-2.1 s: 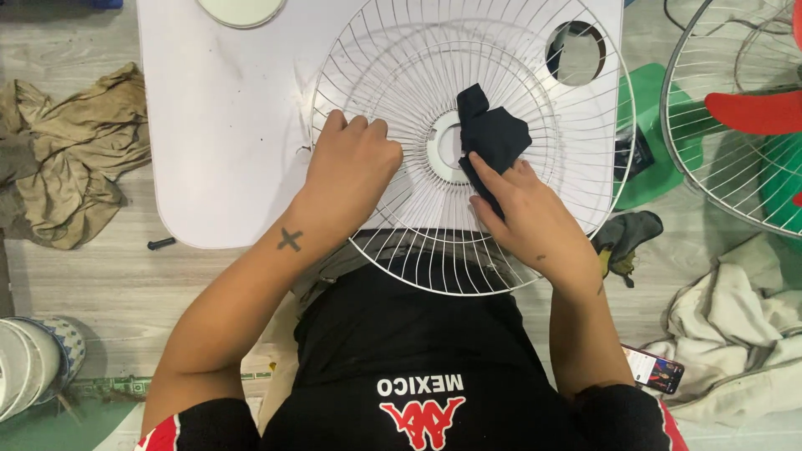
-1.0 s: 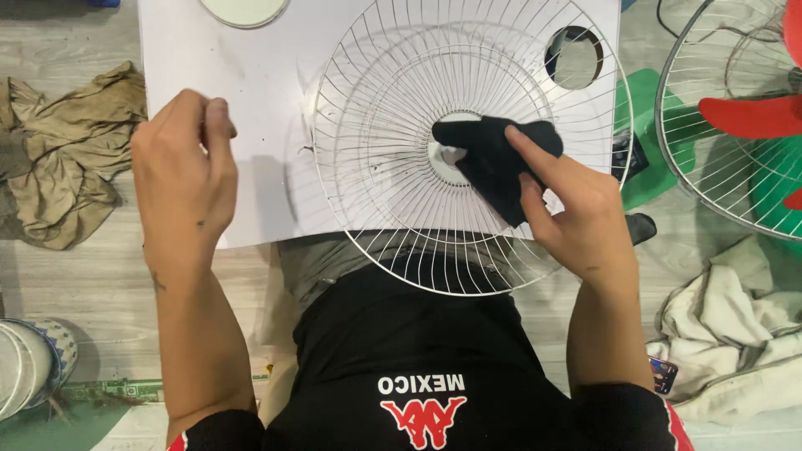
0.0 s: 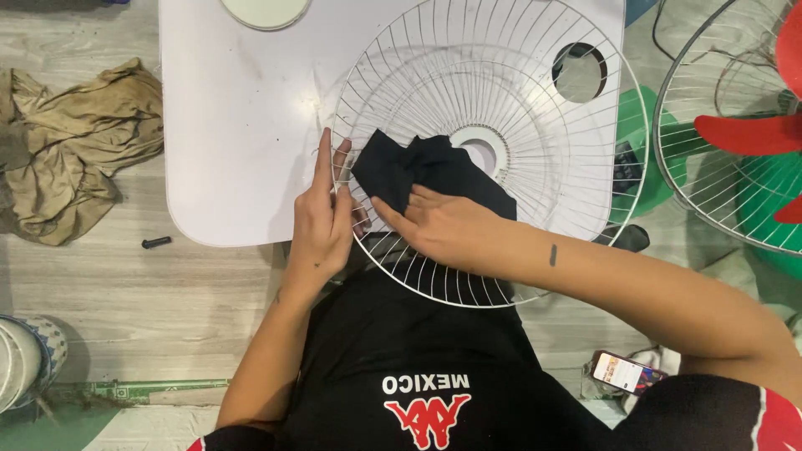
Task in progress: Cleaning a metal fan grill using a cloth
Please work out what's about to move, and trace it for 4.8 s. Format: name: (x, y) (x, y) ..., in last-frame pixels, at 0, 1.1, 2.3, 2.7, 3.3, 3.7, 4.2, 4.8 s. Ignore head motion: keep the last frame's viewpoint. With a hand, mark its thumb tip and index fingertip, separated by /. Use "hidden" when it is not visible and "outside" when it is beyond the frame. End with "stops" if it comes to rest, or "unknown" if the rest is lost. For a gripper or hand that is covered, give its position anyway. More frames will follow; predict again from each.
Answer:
white wire fan grill: (484, 153) (480, 167) (476, 166) (470, 165) (476, 167) (476, 164) (486, 168) (451, 151)
black cloth: (426, 173) (442, 139) (453, 106) (387, 121) (387, 155) (381, 148) (372, 192) (524, 141)
left hand: (340, 193)/(327, 127) (341, 192)/(335, 127) (339, 187)/(326, 118) (354, 211)/(316, 128) (358, 212)/(330, 127) (356, 209)/(325, 123) (356, 207)/(332, 118) (323, 189)/(279, 106)
right hand: (413, 222)/(380, 199) (422, 157)/(413, 138) (502, 83)/(493, 62) (415, 148)/(405, 126) (410, 191)/(409, 159) (412, 172)/(400, 164) (401, 199)/(398, 197) (555, 171)/(545, 171)

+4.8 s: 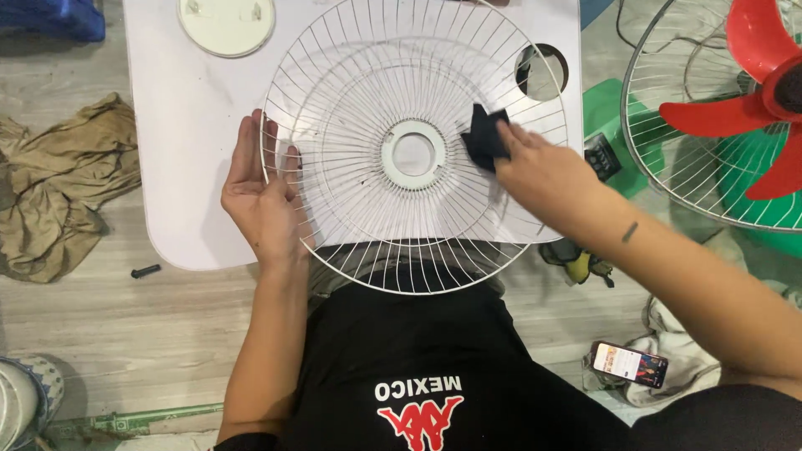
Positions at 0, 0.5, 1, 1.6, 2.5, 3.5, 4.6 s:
white wire fan grill: (412, 150) (412, 149) (409, 133) (427, 138) (430, 140) (427, 135) (425, 134)
black cloth: (486, 138) (435, 233) (484, 196) (443, 233) (416, 140) stops
left hand: (294, 197)/(244, 120) (289, 195)/(247, 117) (284, 146)/(253, 86) (300, 210)/(218, 147) (349, 227)/(301, 167) (339, 207)/(294, 142) (339, 201)/(296, 138)
right hand: (518, 163)/(509, 164) (491, 242)/(447, 239) (517, 215)/(513, 213) (466, 268)/(438, 220) (386, 159)/(376, 148) (374, 171)/(361, 167) (394, 171)/(370, 170)

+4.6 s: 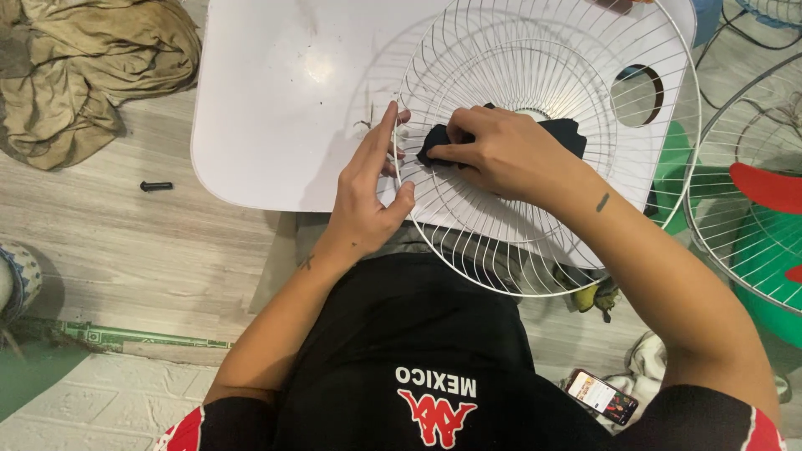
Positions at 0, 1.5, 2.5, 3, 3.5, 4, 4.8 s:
white wire fan grill: (536, 140) (608, 159) (616, 159) (621, 163) (615, 166) stops
black cloth: (508, 140) (545, 203) (547, 202) (539, 211) (529, 211) (532, 207) (526, 204)
left hand: (412, 182)/(393, 101) (450, 300)/(451, 229) (456, 295)/(454, 233) (461, 300)/(462, 237) (458, 295)/(462, 236) (458, 292)/(460, 230) (456, 287)/(460, 231)
right hand: (466, 163)/(442, 155) (542, 212)/(548, 188) (469, 205)/(489, 190) (467, 198)/(496, 188) (471, 197)/(493, 184) (510, 197)/(541, 184) (477, 192)/(504, 178)

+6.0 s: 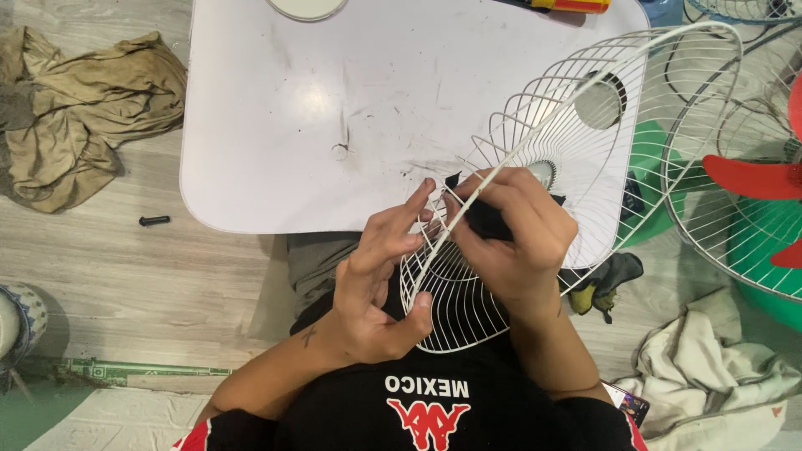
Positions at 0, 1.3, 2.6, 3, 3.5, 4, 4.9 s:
white wire fan grill: (561, 177) (555, 178) (492, 180) (494, 186) stops
black cloth: (491, 215) (494, 210) (511, 218) (556, 171) (498, 156) (466, 200) (485, 158)
left hand: (430, 293)/(419, 244) (425, 291)/(421, 238) (378, 155)/(391, 82) (386, 181)/(358, 94) (366, 225)/(360, 142) (365, 227)/(363, 143) (367, 225)/(365, 137)
right hand: (448, 202)/(465, 193) (451, 207)/(444, 192) (572, 170)/(569, 162) (610, 100)/(631, 49) (489, 27)/(474, 5) (432, 89)/(403, 49) (429, 110)/(398, 66)

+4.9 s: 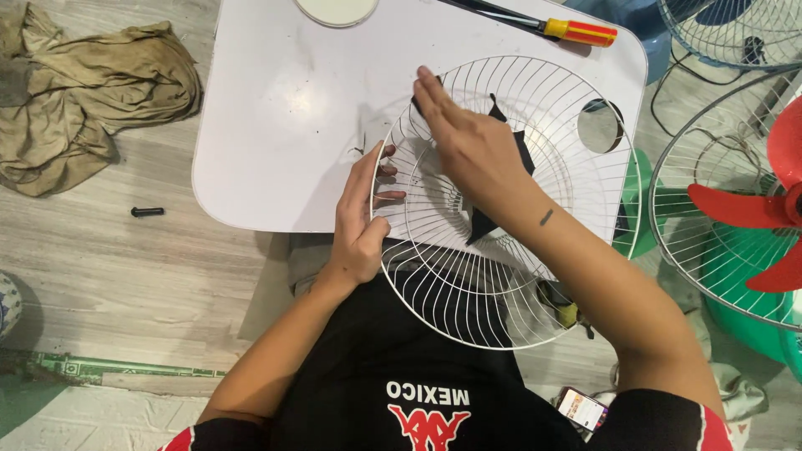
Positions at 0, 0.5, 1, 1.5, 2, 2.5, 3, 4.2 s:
white wire fan grill: (501, 203) (499, 205) (497, 208) (524, 207) stops
black cloth: (499, 169) (487, 207) (527, 150) (512, 188) (531, 206) (558, 198) (559, 306) (524, 210)
left hand: (385, 228)/(389, 143) (385, 229)/(391, 144) (386, 223)/(387, 140) (424, 216)/(454, 184) (500, 191)/(524, 173) (516, 183)/(521, 186) (485, 311)/(502, 297) (452, 220)/(469, 216)
right hand: (447, 122)/(423, 78) (466, 104)/(450, 59) (600, 115)/(582, 74) (569, 182)/(574, 139) (580, 198)/(579, 172) (648, 208)/(663, 194) (668, 377)/(667, 340) (610, 272)/(606, 256)

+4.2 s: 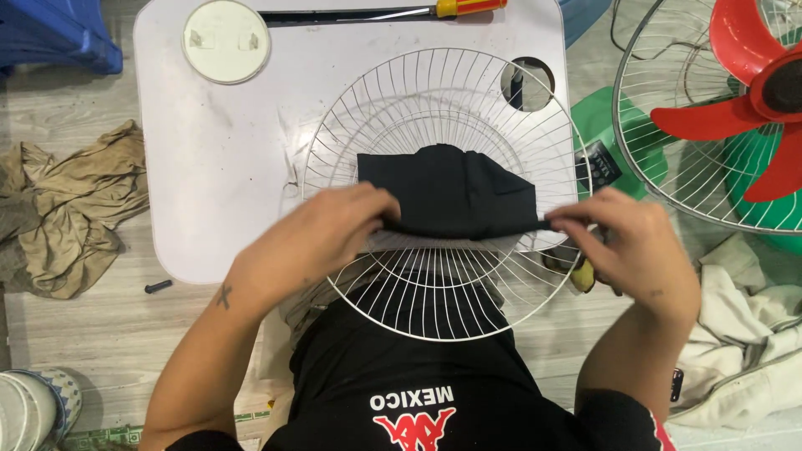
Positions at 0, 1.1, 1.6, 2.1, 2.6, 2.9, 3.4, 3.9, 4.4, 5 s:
black cloth: (449, 193) (443, 185) (448, 185) (467, 179) (479, 200) (482, 198) (478, 230) (460, 247) (458, 271) (459, 259)
left hand: (375, 222)/(392, 214) (365, 200)/(367, 171) (368, 181)/(387, 146) (485, 220)/(524, 186) (445, 204)/(429, 194) (458, 207)/(457, 193) (455, 252)/(480, 197) (416, 221)/(429, 228) (414, 269)/(435, 246) (381, 269)/(412, 272)
right hand: (565, 229)/(554, 215) (475, 247)/(466, 219) (467, 268)/(453, 242) (554, 241)/(552, 215) (535, 227)/(534, 204) (527, 204)/(533, 163) (468, 252)/(481, 218) (470, 247)/(476, 215) (470, 254)/(467, 251) (517, 288)/(490, 279)

